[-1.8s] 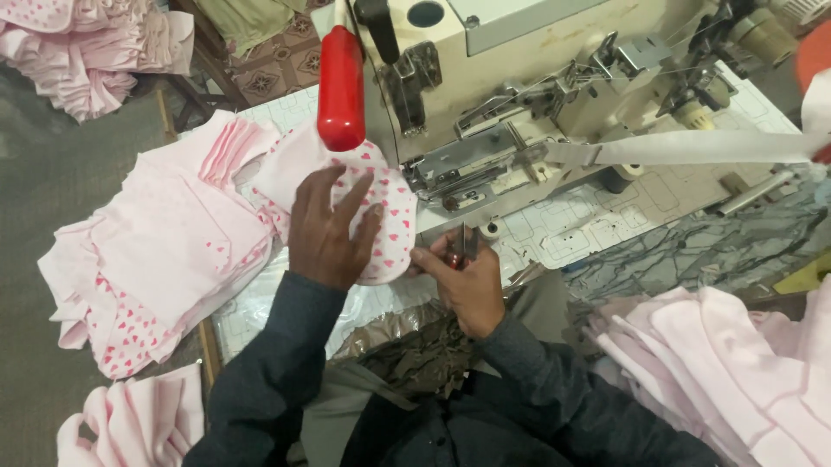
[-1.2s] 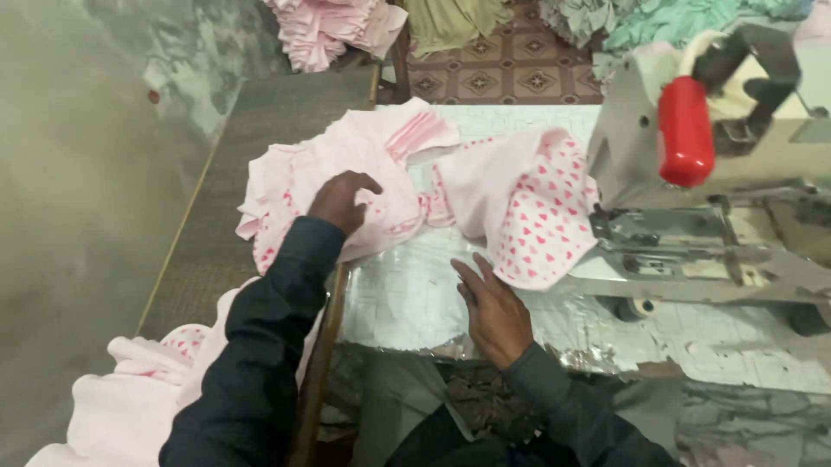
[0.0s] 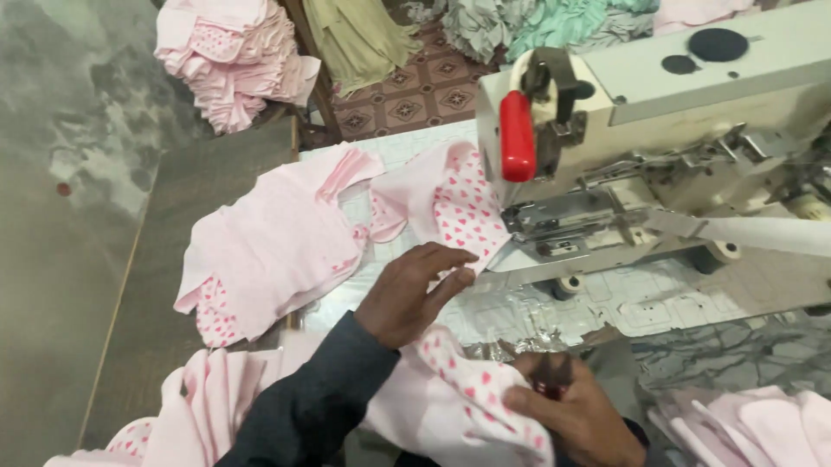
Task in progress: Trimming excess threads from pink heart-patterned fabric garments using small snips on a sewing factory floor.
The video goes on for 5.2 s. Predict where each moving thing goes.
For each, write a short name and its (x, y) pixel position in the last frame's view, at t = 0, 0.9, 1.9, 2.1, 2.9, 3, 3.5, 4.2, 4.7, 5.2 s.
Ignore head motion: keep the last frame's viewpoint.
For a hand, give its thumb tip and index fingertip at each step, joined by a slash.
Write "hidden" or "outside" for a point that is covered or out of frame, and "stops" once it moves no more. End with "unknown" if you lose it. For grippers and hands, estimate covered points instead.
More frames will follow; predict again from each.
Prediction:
red-handled thread snips: (551, 379) (590, 309) (583, 290) (583, 284) (557, 341) (549, 347) (531, 328) (538, 348) (523, 333) (513, 332)
pink heart-patterned garment: (448, 396) (521, 337) (487, 272) (489, 262) (443, 262) (442, 262) (396, 289) (478, 295) (484, 294) (477, 283)
left hand: (469, 275)/(474, 260) (446, 295)/(442, 313) (527, 258)/(516, 232) (522, 253)/(513, 230) (365, 296)/(336, 280) (388, 299)/(345, 271) (251, 288)/(253, 295) (484, 249)/(499, 231) (508, 262)/(527, 240) (518, 274)/(547, 251)
right hand: (503, 395)/(516, 389) (558, 326)/(552, 327) (554, 286)/(547, 295) (552, 276)/(546, 287) (563, 304)/(529, 303) (550, 309)/(520, 306) (497, 313)/(505, 317) (514, 329)/(521, 334) (487, 319)/(493, 326) (480, 313)/(491, 340)

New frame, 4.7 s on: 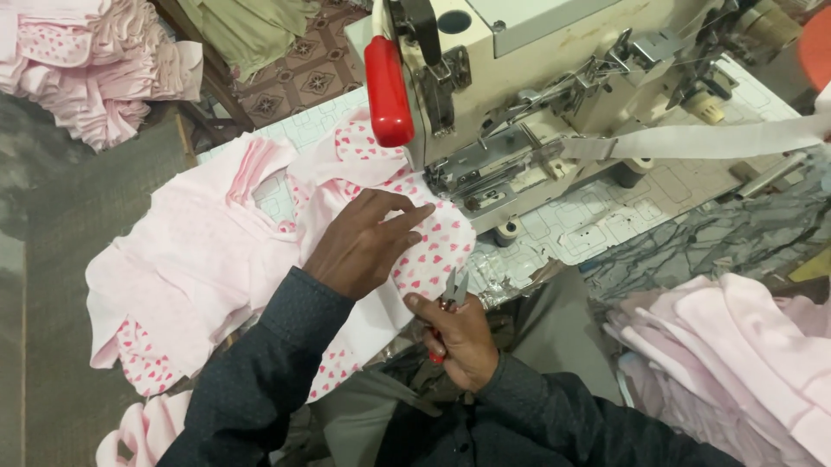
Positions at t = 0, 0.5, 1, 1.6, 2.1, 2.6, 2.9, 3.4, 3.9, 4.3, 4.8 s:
red-handled thread snips: (449, 302) (440, 304) (471, 282) (504, 245) (522, 273) (390, 265) (370, 286) (333, 295) stops
pink heart-patterned garment: (344, 156) (344, 156) (344, 156) (330, 148) (264, 244) (247, 255) (248, 256) (233, 267) (237, 270) (235, 272) (228, 272)
pink heart-patterned garment: (379, 285) (373, 279) (390, 285) (399, 274) (391, 291) (386, 303) (379, 304) (367, 310) (368, 311) (369, 314) (366, 307)
left hand: (415, 236)/(428, 209) (432, 244)/(454, 214) (449, 280)/(451, 198) (323, 163)/(328, 162) (336, 316)/(317, 313) (368, 287)/(325, 281) (318, 298)/(336, 311) (317, 316)/(339, 323) (325, 314)/(340, 322) (319, 314)/(333, 322) (312, 315)/(309, 315)
right hand: (411, 298)/(419, 303) (403, 293)/(420, 318) (451, 265)/(454, 286) (465, 241)/(475, 230) (506, 288)/(502, 259) (397, 272)/(371, 249) (376, 288)/(356, 277) (348, 292)/(333, 292) (353, 294)/(336, 295) (360, 296)/(343, 299) (349, 298)/(338, 293)

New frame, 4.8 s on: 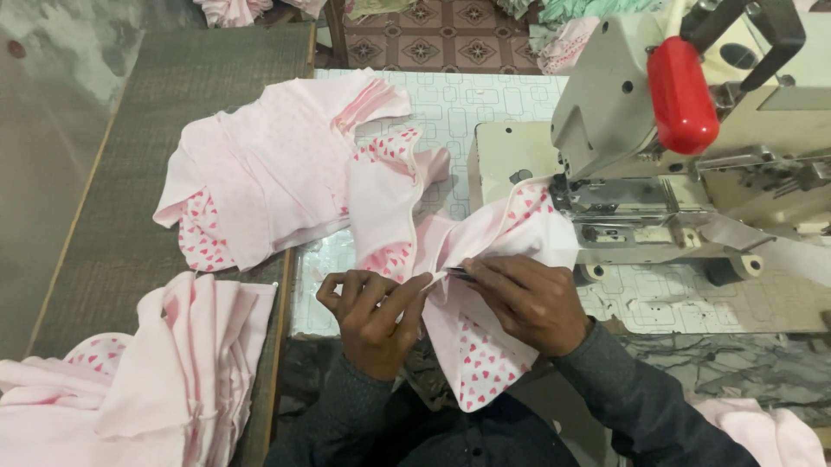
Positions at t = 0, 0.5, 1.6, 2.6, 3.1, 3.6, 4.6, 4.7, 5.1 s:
red-handled thread snips: (462, 274) (473, 273) (468, 225) (307, 192) (298, 195) (69, 199) (491, 288) (513, 293) (585, 308)
pink heart-patterned garment: (386, 205) (386, 207) (358, 220) (282, 234) (277, 232) (72, 324) (241, 304) stops
pink heart-patterned garment: (493, 296) (474, 287) (474, 287) (474, 287) (474, 287) (474, 287) (474, 287) (474, 287) (509, 288)
left hand: (421, 278)/(425, 277) (413, 274)/(405, 263) (308, 266)/(305, 248) (245, 230)/(164, 218) (227, 218)/(179, 195) outside (352, 342)/(383, 329) (405, 328)/(437, 319) (432, 285)/(450, 288)
right hand: (472, 279)/(464, 269) (467, 284)/(462, 258) (445, 246)/(448, 203) (293, 247)/(304, 167) (312, 219)/(303, 205) (29, 211)/(84, 215) (464, 431)/(445, 422) (520, 407)/(504, 392) (537, 304)/(555, 285)

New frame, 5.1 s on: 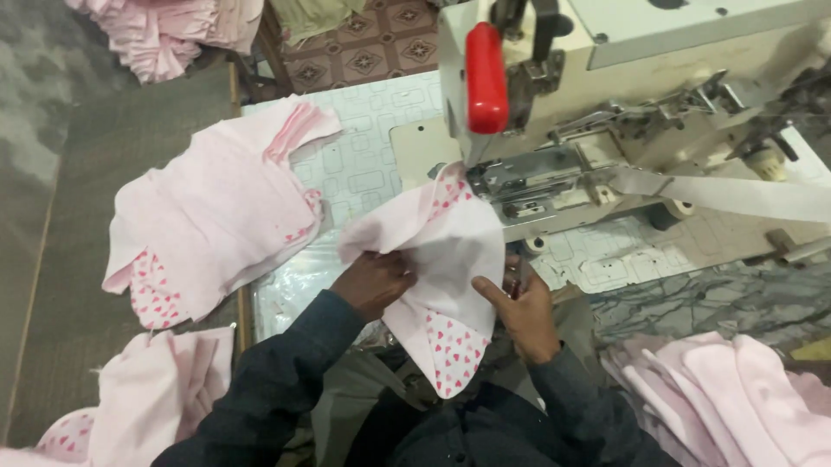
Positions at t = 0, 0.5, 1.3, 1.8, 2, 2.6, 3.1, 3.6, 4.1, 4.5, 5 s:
red-handled thread snips: (518, 275) (515, 266) (530, 249) (536, 244) (542, 245) (503, 275) (520, 251) (546, 251) (558, 283) (520, 355) (517, 302)
pink heart-patterned garment: (441, 272) (421, 303) (425, 287) (423, 255) (426, 248) (417, 226) (432, 236) (438, 230) (441, 234) (426, 260) (402, 275)
left hand: (388, 285)/(404, 285) (370, 408)/(348, 417) (350, 390)/(359, 389) (369, 372)/(365, 340) (313, 341)/(367, 315) (345, 300)/(380, 297) (430, 346)/(457, 329) (477, 333)/(478, 319) (428, 310)/(410, 284) (419, 360)/(387, 363) (412, 415)/(424, 391)
right hand: (472, 282)/(489, 259) (470, 282)/(473, 263) (488, 261)/(491, 256) (491, 257)/(494, 249) (495, 258)/(501, 252) (476, 263)/(466, 251) (482, 242)/(484, 246) (494, 249)/(516, 251) (529, 267)/(529, 271) (491, 354)/(474, 344) (415, 343)/(407, 320)

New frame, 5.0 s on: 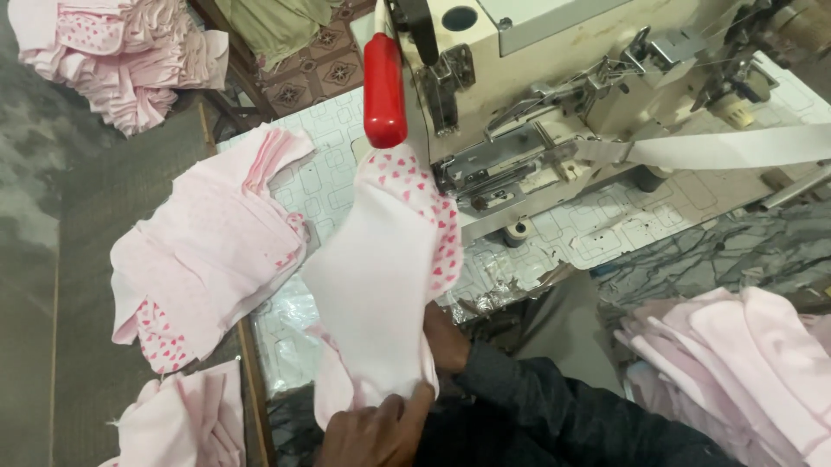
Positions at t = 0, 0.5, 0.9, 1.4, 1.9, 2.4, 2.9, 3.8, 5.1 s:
red-handled thread snips: (496, 287) (484, 235) (497, 249) (490, 231) (477, 274) (542, 225) (529, 231) (500, 292) (542, 271)
pink heart-patterned garment: (383, 279) (405, 278) (404, 263) (391, 229) (416, 243) (447, 259) (429, 252) (413, 262) (431, 275)
left hand: (412, 414)/(421, 390) (425, 273)/(348, 225) (352, 291)/(308, 228) (459, 319)/(429, 305) (435, 242)/(452, 210) (452, 250)/(465, 219) (410, 207)/(429, 178) (464, 353)/(434, 328) (443, 328)/(433, 283)
right hand: (411, 342)/(401, 321) (448, 236)/(484, 256) (458, 247)/(488, 279) (456, 228)/(457, 241) (439, 264)/(441, 277) (503, 235)/(501, 237) (484, 246)/(487, 232) (460, 298)/(489, 277) (505, 280)/(500, 283)

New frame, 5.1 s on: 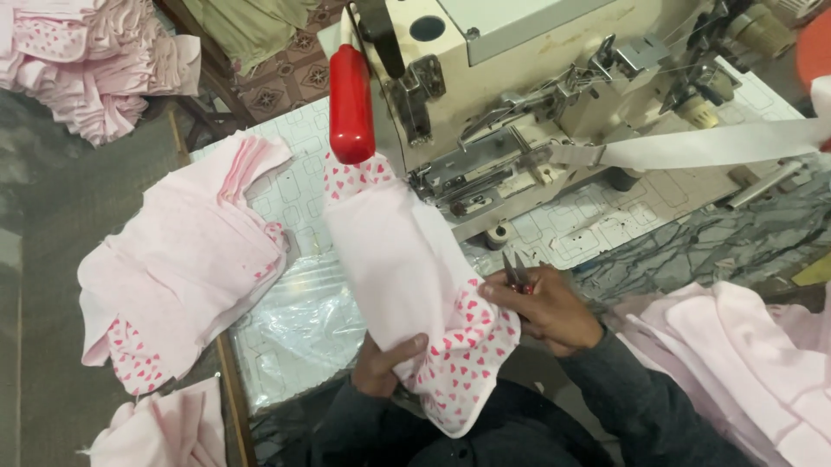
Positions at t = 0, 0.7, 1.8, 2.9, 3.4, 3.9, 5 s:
red-handled thread snips: (518, 278) (487, 239) (465, 282) (467, 254) (404, 340) (397, 355) (502, 291)
pink heart-patterned garment: (413, 285) (354, 216) (379, 232) (371, 225) (352, 190) stops
pink heart-patterned garment: (182, 262) (182, 262) (182, 262) (182, 262) (182, 262) (194, 260) (424, 342)
left hand: (425, 336)/(415, 292) (327, 232)/(303, 201) (427, 264)/(439, 223) (378, 223)/(386, 199) (313, 223)/(319, 203) (188, 248)/(203, 234) (367, 277)/(372, 284)
right hand: (483, 288)/(479, 290) (447, 246)/(452, 238) (433, 285)/(436, 286) (419, 251)/(436, 247) (383, 351)/(370, 353) (374, 363)/(370, 375) (464, 298)/(456, 302)

